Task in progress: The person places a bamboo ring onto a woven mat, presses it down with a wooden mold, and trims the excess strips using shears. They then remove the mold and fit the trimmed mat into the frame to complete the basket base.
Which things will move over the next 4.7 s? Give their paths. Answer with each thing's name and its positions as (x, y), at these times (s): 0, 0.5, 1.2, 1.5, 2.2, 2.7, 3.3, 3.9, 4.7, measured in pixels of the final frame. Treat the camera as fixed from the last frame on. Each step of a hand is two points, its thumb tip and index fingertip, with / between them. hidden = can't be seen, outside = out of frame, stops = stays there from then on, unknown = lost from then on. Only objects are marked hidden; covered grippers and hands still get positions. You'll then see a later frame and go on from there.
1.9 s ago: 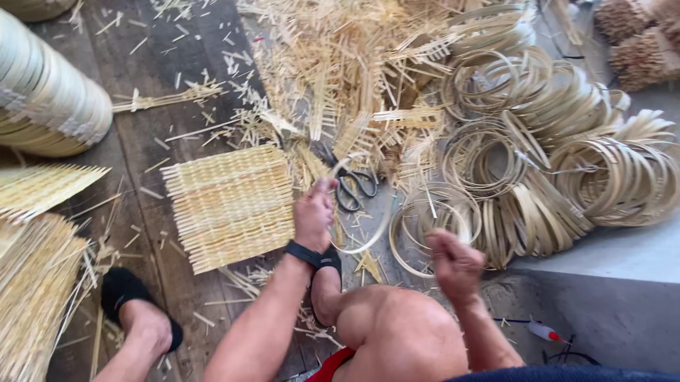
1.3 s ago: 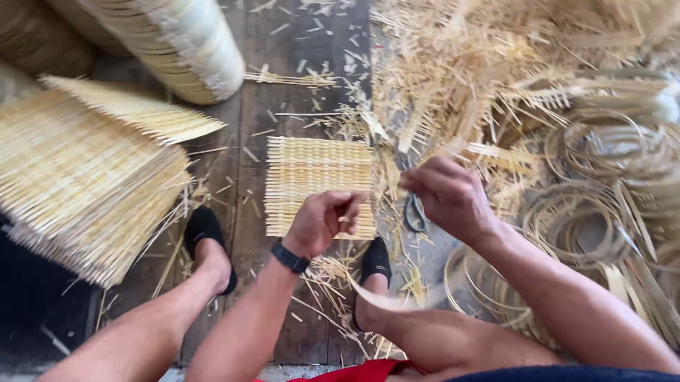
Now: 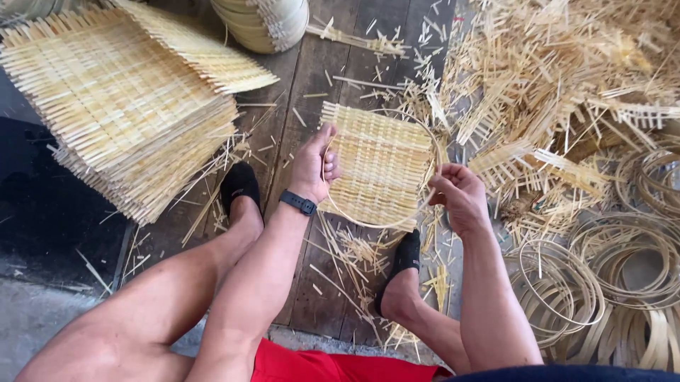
thin bamboo ring: (380, 168) (362, 179) (362, 175) (360, 174) (370, 176) (365, 182) (366, 168) (361, 183) (352, 190)
woven bamboo mat: (377, 167) (377, 167) (377, 167) (377, 167) (377, 164) (367, 174) (369, 161) (362, 177) (360, 190)
left hand: (325, 131)/(332, 137) (318, 171)/(316, 165) (316, 168)/(314, 160) (313, 165)/(310, 162) (370, 134)/(368, 127) (365, 137)/(365, 140) (352, 121)/(349, 105) (328, 149)/(307, 136) (332, 218)/(335, 194)
right hand: (435, 174)/(436, 172) (407, 185)/(412, 175) (405, 177)/(410, 174) (405, 172)/(409, 169) (331, 210)/(338, 177) (384, 144)/(382, 140) (358, 116)/(363, 126) (349, 133)/(358, 136) (441, 231)/(467, 218)

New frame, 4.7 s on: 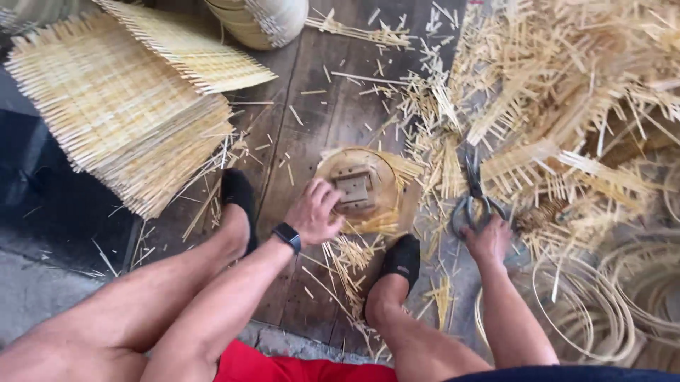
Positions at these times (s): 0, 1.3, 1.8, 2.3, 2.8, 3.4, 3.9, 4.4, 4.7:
thin bamboo ring: (358, 189) (373, 190) (376, 194) (381, 190) (380, 201) (376, 186) (379, 194) (376, 188) (382, 189)
woven bamboo mat: (361, 191) (373, 193) (377, 195) (377, 190) (380, 198) (375, 184) (379, 192) (376, 186) (382, 188)
round wooden mold with handle: (356, 189) (378, 189) (381, 195) (384, 188) (384, 202) (380, 186) (382, 197) (379, 191) (385, 190)
metal shears: (475, 193) (429, 211) (438, 201) (441, 196) (435, 189) (439, 192) (436, 189) (436, 186) (431, 180)
left hand: (338, 217)/(341, 193) (400, 206)/(369, 162) (394, 220)/(391, 173) (398, 211)/(375, 155) (384, 223)/(391, 167) (391, 217)/(375, 158) (369, 218)/(401, 174) (366, 219)/(409, 188) (390, 216)/(384, 158)
right hand: (464, 230)/(494, 217) (425, 228)/(451, 223) (443, 208)/(457, 207) (443, 208)/(461, 204) (432, 204)/(458, 192) (441, 207)/(464, 204) (431, 203)/(460, 197) (443, 195)/(457, 197) (433, 196)/(458, 190)

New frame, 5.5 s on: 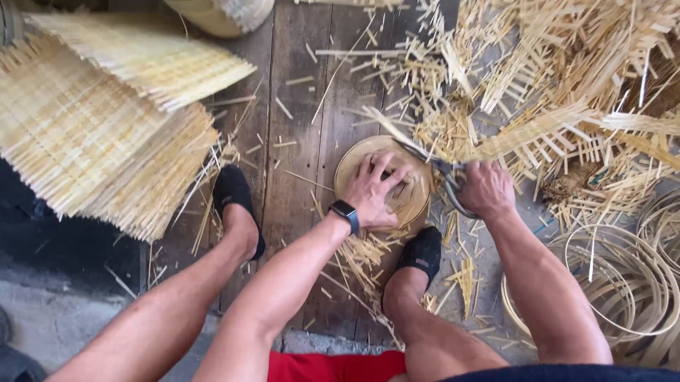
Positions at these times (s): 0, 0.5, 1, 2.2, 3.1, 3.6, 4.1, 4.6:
thin bamboo ring: (382, 183) (377, 189) (393, 200) (393, 206) (395, 171) (398, 184) (364, 168) (364, 173)
woven bamboo mat: (382, 183) (377, 189) (393, 200) (393, 206) (394, 167) (397, 180) (364, 168) (364, 173)
round wooden mold with handle: (387, 183) (383, 189) (393, 209) (393, 203) (402, 191) (412, 197) (483, 209) (493, 193)
metal shears: (443, 167) (444, 179) (470, 179) stops
left hand: (391, 221)/(411, 167) (367, 227)/(407, 187) (406, 165)/(399, 156) (354, 183)/(350, 178) (367, 170)/(369, 154) (382, 165)/(389, 157) (316, 143)/(311, 139) (321, 189)/(318, 184)
right hand: (457, 181)/(471, 169) (445, 194)/(465, 192) (446, 207)/(452, 200) (431, 214)/(431, 213) (383, 204)/(426, 170) (409, 208)/(426, 186) (500, 232)/(480, 202) (480, 209)/(539, 193)

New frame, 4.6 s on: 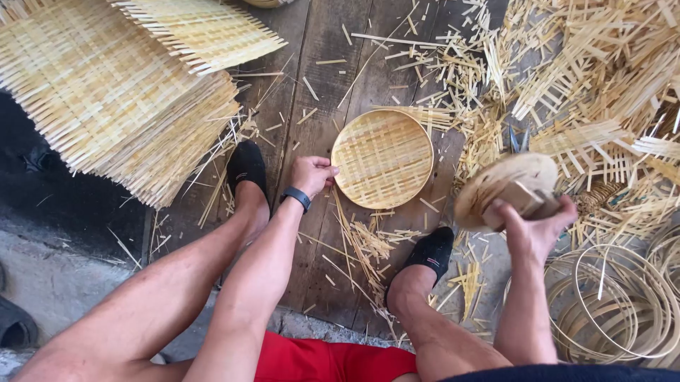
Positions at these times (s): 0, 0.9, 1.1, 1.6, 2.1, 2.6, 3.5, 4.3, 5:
thin bamboo ring: (382, 159) (414, 173) (411, 177) outside hidden hidden hidden hidden hidden
woven bamboo mat: (382, 159) (414, 173) (411, 177) outside hidden hidden hidden hidden hidden
round wooden mold with handle: (510, 194) (544, 201) (544, 201) (544, 201) (544, 201) (544, 201) (413, 179) (398, 210) hidden
woven bamboo mat: (202, 30) (202, 30) (202, 30) (202, 30) (202, 30) (202, 30) (202, 30) (372, 112) (415, 169)
left hand: (336, 171)/(333, 166) (368, 169)/(364, 149) (391, 223)/(399, 209) (337, 23)/(347, 16) outside outside (373, 167)/(367, 140) (329, 180)/(342, 162) (359, 161)/(355, 154)
right hand: (500, 209)/(562, 199) (460, 181)/(464, 182) (459, 188)/(460, 191) (443, 233)/(445, 231) (441, 228)/(444, 226) (459, 222)/(469, 214) (449, 196)/(442, 191) (509, 202)/(480, 196) (457, 191)/(466, 185)

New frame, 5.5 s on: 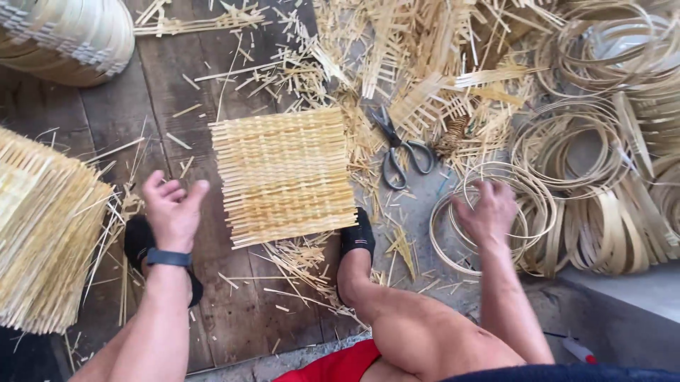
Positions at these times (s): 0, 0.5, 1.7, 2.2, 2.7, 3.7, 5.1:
thin bamboo ring: (501, 207) (420, 198) (306, 165) (305, 167) (299, 172) (293, 165) (301, 180)
left hand: (205, 185)/(163, 173) (311, 151)/(327, 150) (208, 153)/(233, 165) (221, 155)/(232, 179) (219, 152)/(229, 166) (238, 169)/(237, 171) (283, 139)/(286, 135)
right hand: (454, 202)/(474, 186) (443, 244)/(434, 238) (381, 108)/(358, 116) (379, 122)/(367, 149) (362, 135)/(357, 144) (336, 148)/(342, 141) (283, 237)/(275, 199)

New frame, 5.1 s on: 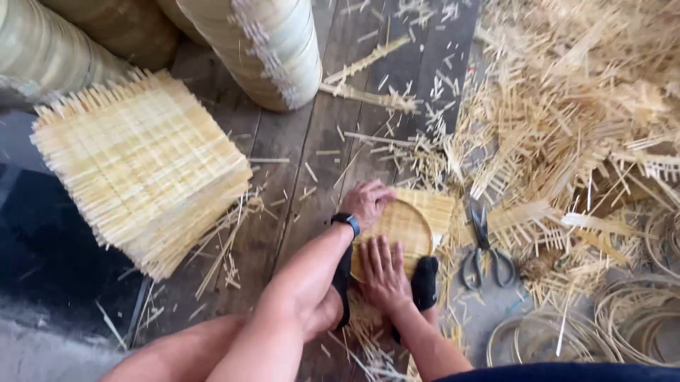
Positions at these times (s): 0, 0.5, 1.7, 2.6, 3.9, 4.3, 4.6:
metal shears: (482, 244) (482, 244) (482, 244) (482, 244) (503, 274) (463, 274) (440, 257)
woven bamboo mat: (404, 233) (399, 232) (385, 263) (382, 251) (421, 235) stops
thin bamboo ring: (391, 240) (389, 241) (400, 258) (399, 245) (384, 243) (390, 244) (390, 245)
left hand: (389, 200)/(392, 198) (391, 199)/(388, 194) (399, 208)/(391, 210) (380, 211)/(368, 186) (400, 257)/(385, 204) (401, 267)/(396, 209) (414, 268)/(398, 219)
right hand: (355, 282)/(365, 246) (359, 277)/(361, 244) (424, 214)/(429, 224) (436, 205)/(443, 194) (464, 280)/(466, 286) (443, 284)/(453, 294) (440, 281)/(458, 273)

